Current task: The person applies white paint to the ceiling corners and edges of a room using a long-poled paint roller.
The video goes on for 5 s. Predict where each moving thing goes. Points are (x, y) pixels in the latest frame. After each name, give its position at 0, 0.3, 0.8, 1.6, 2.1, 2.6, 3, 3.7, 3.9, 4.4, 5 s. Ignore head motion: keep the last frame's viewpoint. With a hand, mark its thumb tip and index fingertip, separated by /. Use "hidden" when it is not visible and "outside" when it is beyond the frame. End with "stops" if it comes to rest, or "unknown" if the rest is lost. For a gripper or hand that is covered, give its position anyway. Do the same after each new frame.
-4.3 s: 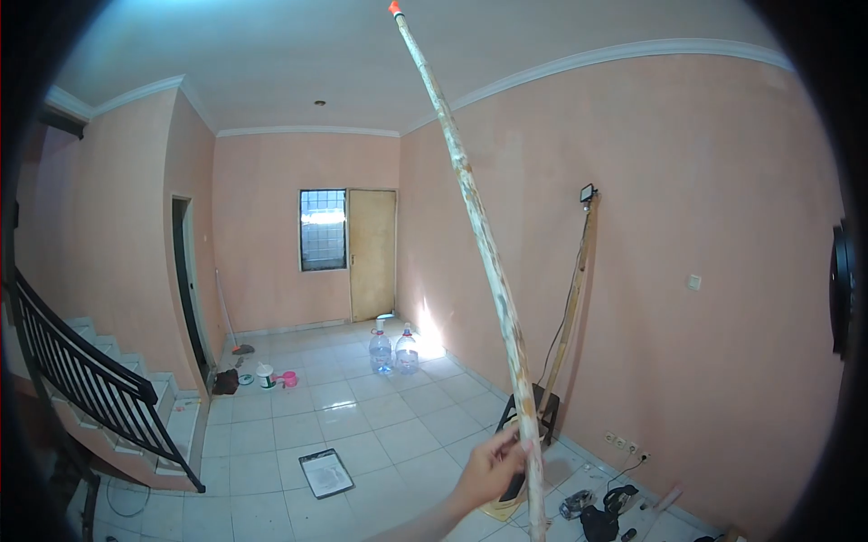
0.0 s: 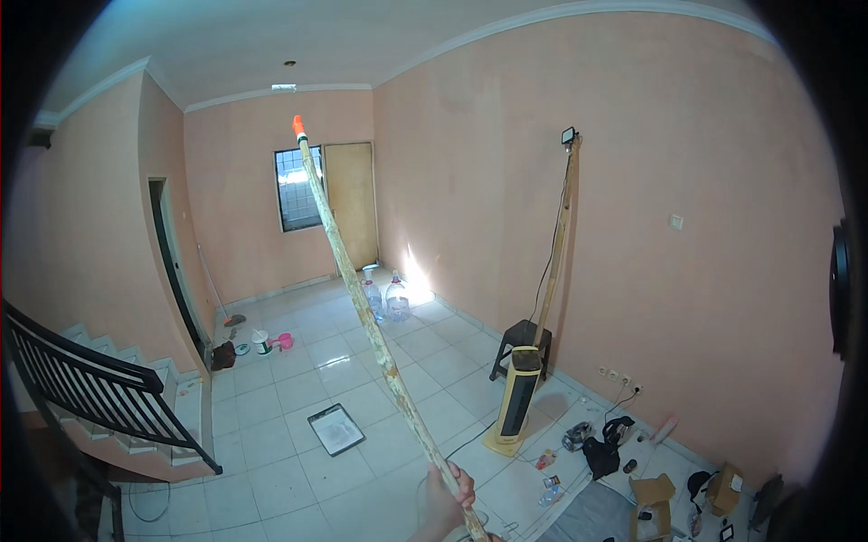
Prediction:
long-poled paint roller: (359, 298) (387, 356) (402, 486) (380, 533) (386, 534) (377, 524) (378, 527) (388, 533) (387, 534) (380, 535) outside
left hand: (432, 470)/(462, 479) (453, 521)/(460, 508) unknown

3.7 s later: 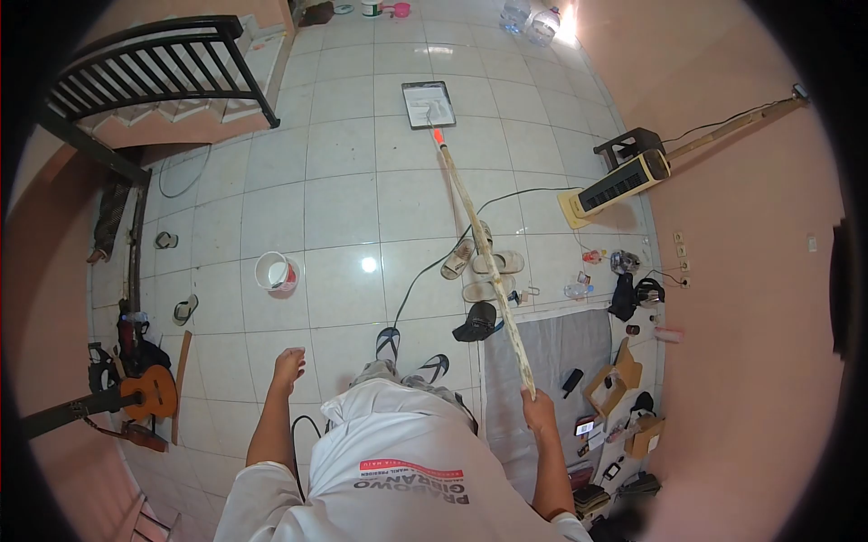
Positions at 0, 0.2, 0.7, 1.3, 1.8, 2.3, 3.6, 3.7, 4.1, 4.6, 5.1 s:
long-poled paint roller: (479, 233) (478, 234) (478, 232) (504, 279) (510, 266) (496, 244) (524, 283) (526, 275) (524, 282) (524, 285) (523, 270)
left hand: (302, 349)/(303, 351) (310, 347)/(311, 349) (303, 366)/(301, 369) (338, 430)/(333, 430) (333, 417)/(329, 416) (329, 388)/(326, 387) (345, 433)/(340, 432) (343, 438)/(339, 438) (353, 435)/(350, 434) (350, 412)/(346, 409) (350, 409)/(347, 406)
right hand: (524, 387)/(527, 400) (525, 385)/(527, 398) (523, 381)/(524, 397) (543, 422)/(543, 432) (540, 392)/(541, 401) (534, 379)/(535, 391) (554, 403)/(552, 413) (553, 392)/(551, 401) (554, 402)/(552, 412) (557, 413)/(556, 423) (553, 392)/(552, 402)

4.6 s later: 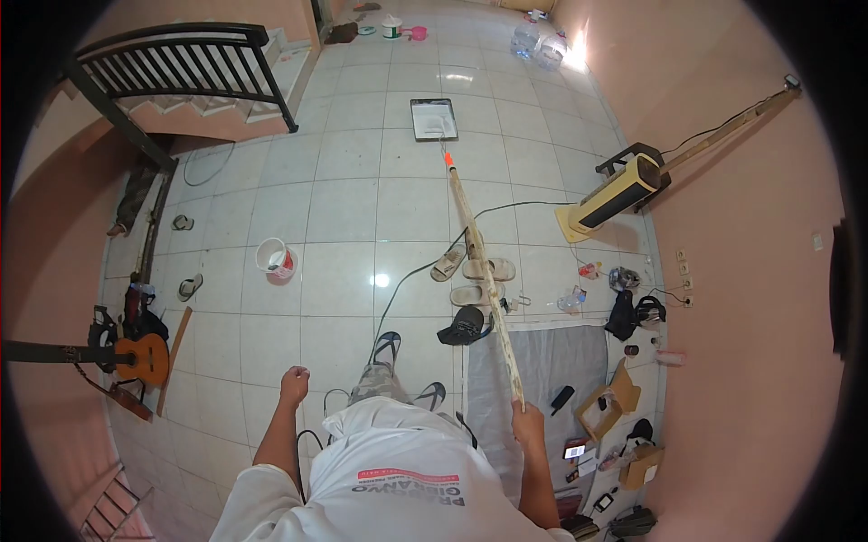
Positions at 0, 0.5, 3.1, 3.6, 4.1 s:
right hand: (515, 396)/(517, 411) (511, 371)/(513, 387) unknown

